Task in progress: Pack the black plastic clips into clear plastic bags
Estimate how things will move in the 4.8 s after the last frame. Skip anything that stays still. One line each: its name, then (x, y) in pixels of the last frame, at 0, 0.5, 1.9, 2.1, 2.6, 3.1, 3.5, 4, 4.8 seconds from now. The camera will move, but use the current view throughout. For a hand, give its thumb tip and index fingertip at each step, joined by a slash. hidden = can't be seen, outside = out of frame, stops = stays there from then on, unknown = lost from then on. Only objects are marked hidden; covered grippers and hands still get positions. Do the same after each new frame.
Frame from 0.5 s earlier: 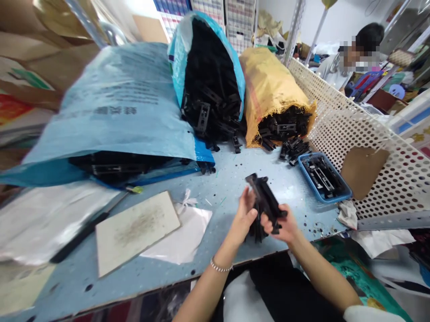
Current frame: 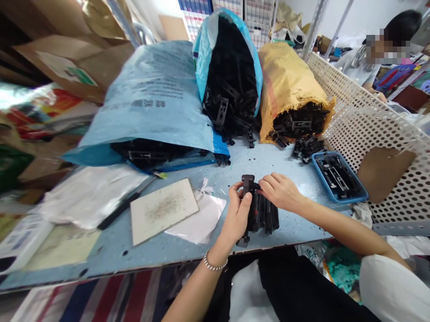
bunch of black plastic clips: (248, 206) (236, 208) (236, 204) (249, 211) (246, 215) stops
bunch of black plastic clips: hidden hidden hidden hidden (245, 131) (248, 142) (231, 195) (235, 217) (224, 212)
left hand: (249, 193)/(246, 186) (242, 192)/(239, 185) (239, 192)/(239, 191) (247, 202)/(243, 192) (247, 205)/(242, 193) (245, 203)/(241, 193) (235, 185)/(237, 185) (240, 199)/(239, 201) (226, 199)/(222, 198)
right hand: (258, 189)/(261, 188) (249, 190)/(252, 190) (265, 207)/(266, 199) (279, 205)/(277, 197) (249, 141)/(253, 136) (256, 147)/(256, 151) (241, 210)/(236, 198) (235, 189)/(241, 192) (231, 197)/(236, 203)

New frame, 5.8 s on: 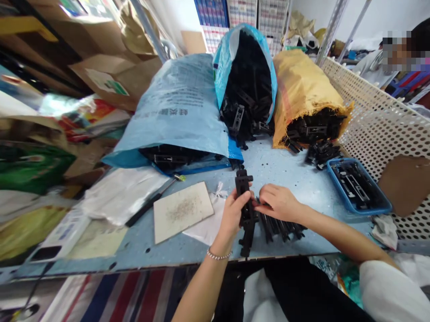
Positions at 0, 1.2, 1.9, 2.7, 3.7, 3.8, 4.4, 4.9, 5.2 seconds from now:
bunch of black plastic clips: (268, 228) (268, 228) (268, 228) (268, 228) (268, 228) (268, 228) (268, 228) (259, 229) (253, 223)
bunch of black plastic clips: (245, 207) (244, 231) (243, 271) (235, 201) (232, 223) (234, 223) outside hidden hidden
clear plastic bag: hidden hidden (222, 220) (218, 222) (225, 226) (228, 225) outside hidden hidden
left hand: (251, 194)/(251, 187) (243, 214)/(238, 217) (251, 240)/(261, 258) (217, 223)/(212, 224) (232, 264)/(242, 243) (233, 260)/(243, 240) (199, 313)/(198, 317) (226, 257)/(226, 250) (223, 230)/(225, 234)
right hand: (256, 209)/(263, 205) (280, 219)/(277, 206) (266, 258)/(257, 245) (239, 212)/(232, 218) (236, 236)/(235, 239) (232, 246)/(231, 242) (232, 256)/(222, 251) (265, 209)/(260, 213) (262, 231)/(261, 228)

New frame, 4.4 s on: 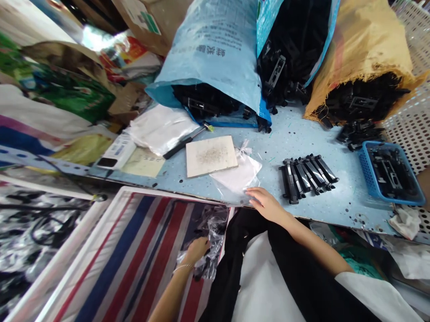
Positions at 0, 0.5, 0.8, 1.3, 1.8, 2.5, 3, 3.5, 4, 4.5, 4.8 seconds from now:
bunch of black plastic clips: (290, 180) (283, 184) (284, 174) (258, 176) (262, 177) (287, 186) (282, 185) (207, 247) (210, 247) hidden hidden
pair of black plastic clips: (304, 175) (304, 175) (304, 175) (304, 175) (304, 175) (304, 175) (304, 175) (304, 175) (300, 182) (298, 187) (287, 174)
clear plastic bag: (242, 175) (246, 181) (245, 174) (242, 171) (245, 171) (254, 177) (281, 182) (210, 251) (209, 254) hidden hidden
clear plastic bag: hidden hidden hidden hidden hidden hidden hidden (243, 173) (243, 173) (245, 163) (247, 169)
left hand: (217, 237)/(215, 239) (246, 201)/(246, 197) (247, 180)/(247, 184) (246, 180)/(247, 182) (252, 184)/(248, 184) (253, 188)/(260, 180) (276, 214)/(293, 198) (198, 253)/(203, 252) (224, 239)/(222, 239) (246, 174)/(246, 177) (246, 177)/(247, 175)
right hand: (252, 202)/(244, 196) (289, 171)/(283, 174) (286, 186)/(283, 185) (263, 186)/(261, 185) (267, 186)/(263, 184) (291, 195)/(283, 196) (283, 195)/(281, 196) (302, 185)/(301, 176) (310, 188)/(311, 180) (306, 193)/(303, 190) (291, 186)/(288, 186)

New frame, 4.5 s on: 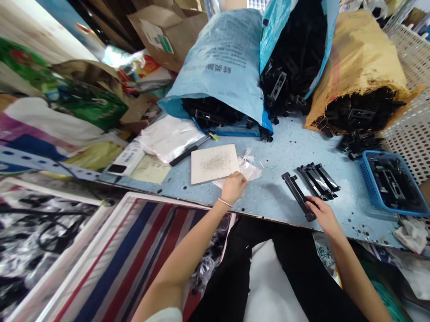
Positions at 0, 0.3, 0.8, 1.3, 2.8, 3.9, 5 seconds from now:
bunch of black plastic clips: (317, 182) (317, 182) (317, 182) (317, 182) (305, 184) (263, 167) (268, 209)
pair of black plastic clips: (298, 196) (287, 184) (283, 180) (267, 165) (212, 253) hidden hidden
clear plastic bag: (247, 171) (249, 177) (249, 179) (249, 179) (208, 259) hidden hidden
clear plastic bag: hidden hidden hidden hidden (246, 182) (246, 180) (257, 197)
left hand: (247, 182)/(247, 185) (248, 185)/(248, 183) (248, 184)/(243, 187) (249, 188)/(244, 187) (215, 259)/(220, 258) (238, 188)/(244, 189) (247, 211)/(262, 190)
right hand: (306, 202)/(304, 199) (291, 194)/(289, 195) (285, 193)/(285, 193) (266, 183)/(270, 182) (309, 197)/(315, 185) (263, 178)/(262, 178) (277, 207)/(265, 219)

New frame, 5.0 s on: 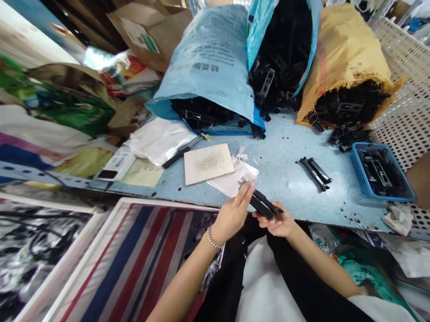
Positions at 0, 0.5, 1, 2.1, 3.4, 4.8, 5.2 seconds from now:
bunch of black plastic clips: (261, 203) (223, 245) (218, 243) hidden hidden hidden hidden
pair of black plastic clips: (316, 174) (316, 174) (312, 174) (254, 167) hidden hidden hidden
clear plastic bag: (251, 193) (225, 247) (216, 247) hidden hidden hidden hidden
bunch of black plastic clips: hidden hidden hidden (258, 131) (258, 131) (258, 131) (265, 149)
left hand: (242, 207)/(255, 186) (221, 244)/(232, 223) (226, 245)/(224, 248) (228, 179)/(237, 170) unknown
right hand: (270, 201)/(259, 213) (278, 207)/(272, 194) (310, 185)/(311, 181) (257, 177)/(255, 176) (244, 188)/(238, 182) (287, 176)/(283, 176) (288, 169)/(285, 167)

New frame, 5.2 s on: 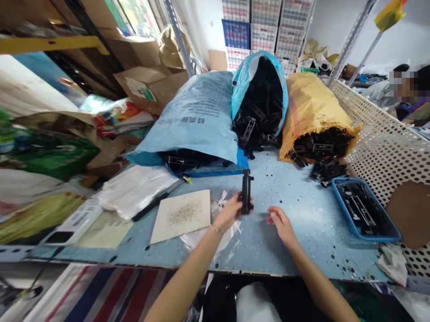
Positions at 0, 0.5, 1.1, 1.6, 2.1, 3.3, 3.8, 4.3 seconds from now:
bunch of black plastic clips: (246, 191) (263, 235) (261, 220) (271, 243) stops
bunch of black plastic clips: hidden hidden (320, 174) (323, 168) (279, 197) (267, 231) (272, 222) (272, 229)
left hand: (248, 198)/(249, 193) (267, 237)/(264, 220) (262, 219)/(261, 212) (261, 222)/(261, 209) (281, 197)/(278, 195) (272, 220)/(266, 204) (269, 223)/(264, 199) (267, 228)/(267, 207)
right hand: (270, 212)/(268, 209) (271, 217)/(272, 220) (269, 235)/(272, 237) (312, 173)/(316, 173) (286, 216)/(282, 205) (273, 212)/(280, 217) (276, 201)/(280, 216) (275, 221)/(284, 225)

